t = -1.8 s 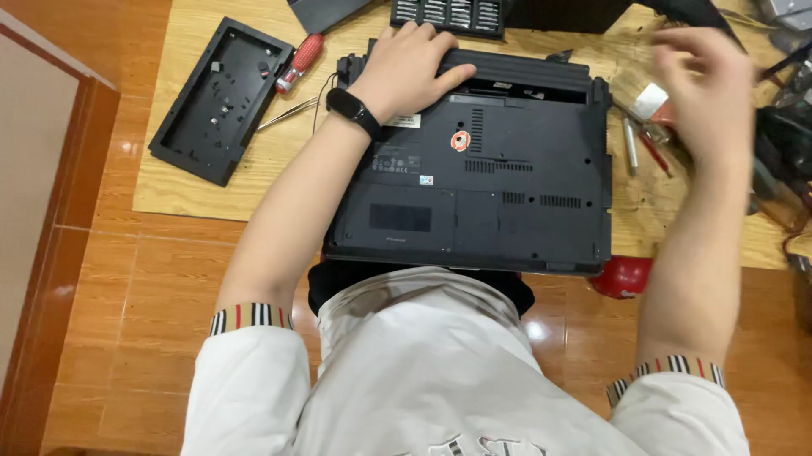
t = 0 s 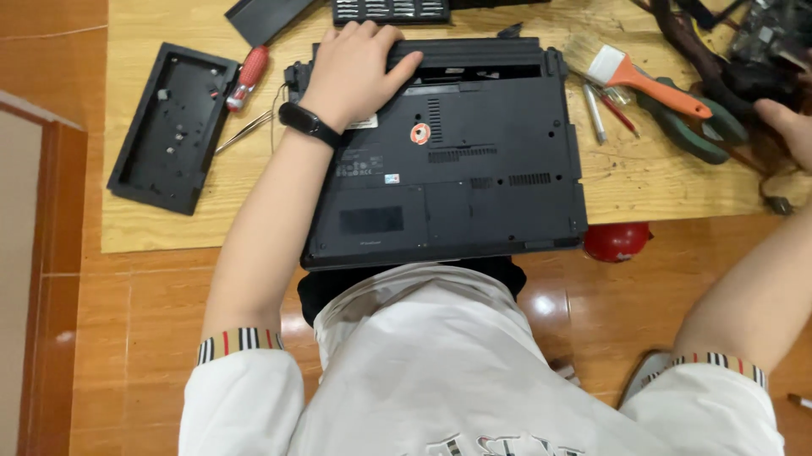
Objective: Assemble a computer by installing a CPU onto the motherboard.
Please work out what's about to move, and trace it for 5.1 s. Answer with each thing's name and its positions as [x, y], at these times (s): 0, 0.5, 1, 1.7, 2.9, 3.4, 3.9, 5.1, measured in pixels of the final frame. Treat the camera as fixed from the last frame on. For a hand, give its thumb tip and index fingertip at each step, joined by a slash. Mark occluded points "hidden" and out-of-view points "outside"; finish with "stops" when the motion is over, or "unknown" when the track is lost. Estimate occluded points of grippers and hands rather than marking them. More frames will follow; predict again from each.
black HP laptop: [438, 155] [438, 155] [438, 155] [438, 155] [438, 155] [438, 155] [438, 155] [416, 158]
black computer mouse: hidden hidden [714, 133] [645, 176] [639, 175] [673, 176] [755, 96] hidden
long black laptop battery: [429, 54] [443, 62] [415, 62] [426, 53] [433, 51] [434, 59] [421, 71] [410, 64]
left hand: [416, 60]/[395, 42] [428, 57]/[404, 44] [447, 72]/[425, 37] [452, 58]/[427, 38] [452, 54]/[435, 37] [447, 59]/[428, 41] [440, 75]/[421, 54] [363, 72]/[352, 49]

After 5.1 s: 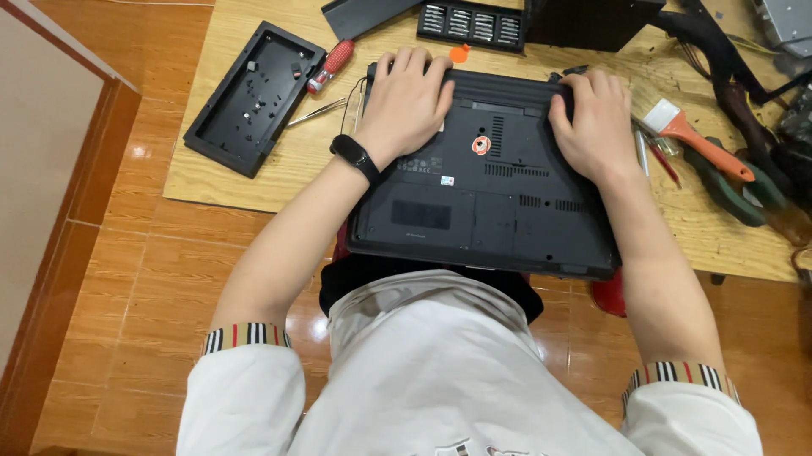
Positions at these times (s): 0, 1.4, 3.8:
black HP laptop: [487, 172] [489, 174] [504, 192]
long black laptop battery: [495, 86] [507, 102] [507, 102]
thin black wire: [345, 108] [247, 208] [346, 135]
left hand: [450, 86]/[443, 63] [336, 159]/[338, 140] [364, 194]/[360, 184]
right hand: [555, 101]/[568, 83] [611, 194]/[621, 160] unknown

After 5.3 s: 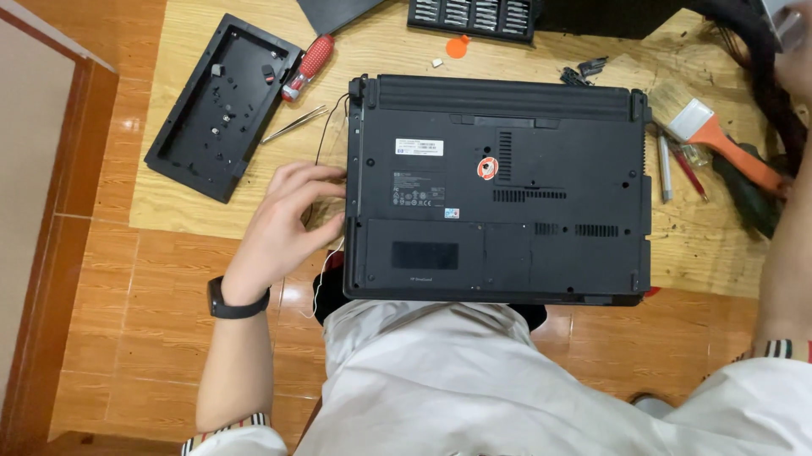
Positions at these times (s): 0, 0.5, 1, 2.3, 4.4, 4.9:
silver optical disc drive: [787, 20] hidden hidden [294, 159] [312, 162] [434, 260]
left hand: [343, 221]/[343, 194] [341, 226]/[342, 209] [341, 222]/[342, 205] [228, 176]/[229, 137] [300, 222]/[269, 184] [351, 276]/[379, 284]

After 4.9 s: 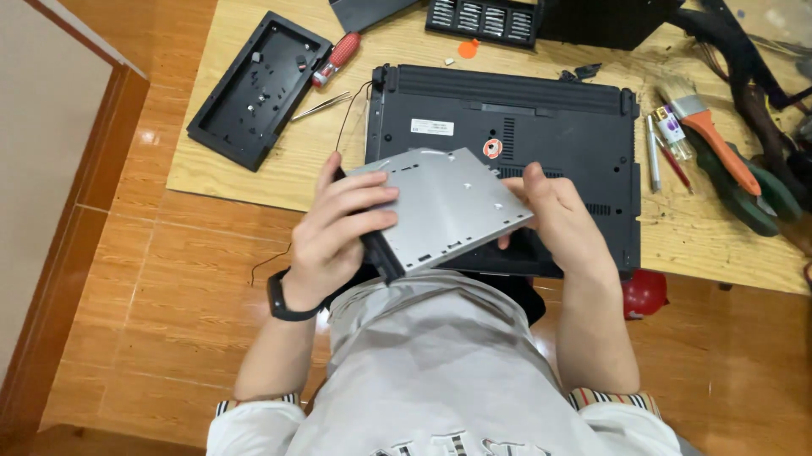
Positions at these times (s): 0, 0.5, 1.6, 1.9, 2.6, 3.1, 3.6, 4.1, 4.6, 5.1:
silver optical disc drive: [434, 209] [450, 164] [316, 119] [317, 121] [351, 126] [369, 133] [376, 124] [376, 119] [378, 125] [381, 131]
left hand: [363, 216]/[388, 214] [366, 182]/[363, 139] [268, 136]/[243, 91] [267, 128]/[248, 83] [329, 139]/[315, 99] [363, 143]/[354, 108] [372, 143]/[356, 108] [381, 143]/[357, 100] [388, 160]/[367, 113] [399, 159]/[374, 108]
right hand: [531, 170]/[486, 194] [503, 196]/[493, 182] [516, 196]/[506, 186] [515, 197]/[506, 188] [450, 274]/[447, 226] [611, 181]/[623, 153] [631, 183]/[648, 141] [629, 187]/[641, 148] [633, 187]/[646, 151] [632, 187]/[652, 148]

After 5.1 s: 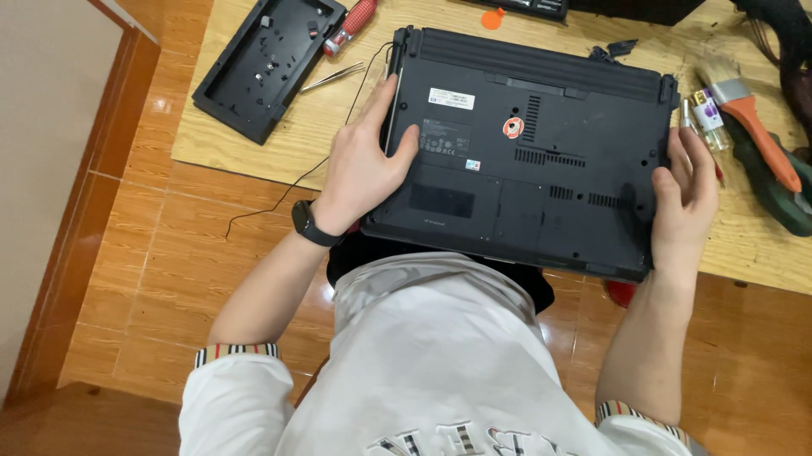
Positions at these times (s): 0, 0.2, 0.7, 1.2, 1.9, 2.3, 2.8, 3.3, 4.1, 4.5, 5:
thin white wire: [340, 201] [340, 201] [340, 201] [340, 201] [340, 201] [340, 201] [340, 201] [351, 180] [368, 149] [373, 144] [371, 153]
thin black wire: [304, 175] [304, 175] [267, 148] [282, 145] [276, 152] [276, 152] [276, 152] [276, 152] [274, 148] [190, 177] [185, 191]
left hand: [411, 131]/[387, 73] [386, 112]/[377, 77] [376, 78]/[379, 62] [386, 81]/[389, 62] [375, 88]/[380, 64] [384, 99]/[376, 67] [373, 95]/[371, 65] [369, 88]/[376, 63] [402, 13]/[409, 23] [418, 17]/[428, 32] [422, 36]/[434, 42]
right hand: [659, 172]/[685, 130] [662, 173]/[681, 131] [659, 174]/[673, 135] [658, 175]/[681, 129] [655, 176]/[669, 135] [654, 177]/[664, 141] [654, 179]/[662, 144] [655, 176]/[667, 134] [671, 169]/[668, 131] [674, 160]/[674, 120] [651, 169]/[663, 123]

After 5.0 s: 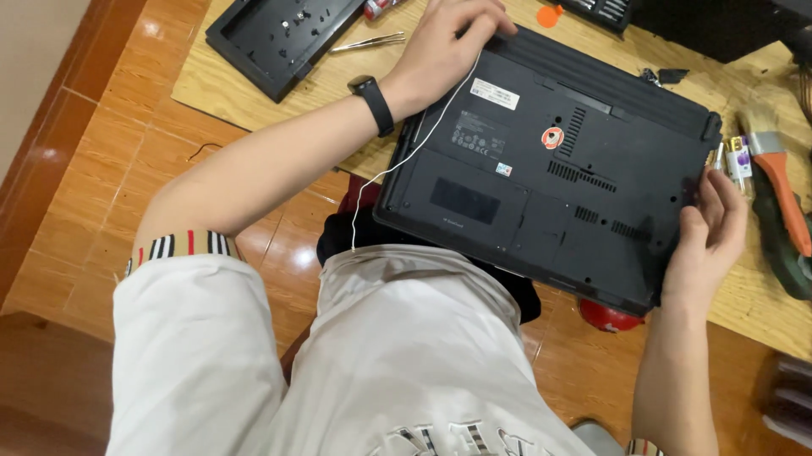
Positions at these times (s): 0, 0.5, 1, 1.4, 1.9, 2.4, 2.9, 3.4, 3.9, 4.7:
black HP laptop: [553, 165] [561, 167] [552, 174] [556, 172] [549, 185] [543, 180] [526, 183] [485, 123] [434, 84] [703, 154]
thin white wire: [419, 146] [436, 140] [434, 158] [372, 148] [454, 143] [454, 143] [454, 143] [454, 143] hidden hidden
thin black wire: [206, 146] [229, 140] [230, 167] [409, 64] [348, 157] [348, 157] [348, 157] [348, 157] hidden hidden
left hand: [491, 27]/[500, 36] outside/[508, 2] [465, 40]/[468, 29] [388, 77]/[382, 75] [445, 184]/[462, 162] [475, 338]/[491, 329] [417, 235]/[435, 227] [378, 167]/[378, 135] [404, 134]/[373, 92] outside
right hand: [688, 215]/[712, 172] [701, 220]/[715, 177] [703, 224]/[729, 188] [709, 224]/[738, 189] [694, 236]/[717, 206] [720, 260]/[730, 240] [653, 287]/[663, 262] [584, 280]/[606, 234] [513, 256]/[543, 196] [673, 229]/[686, 178]

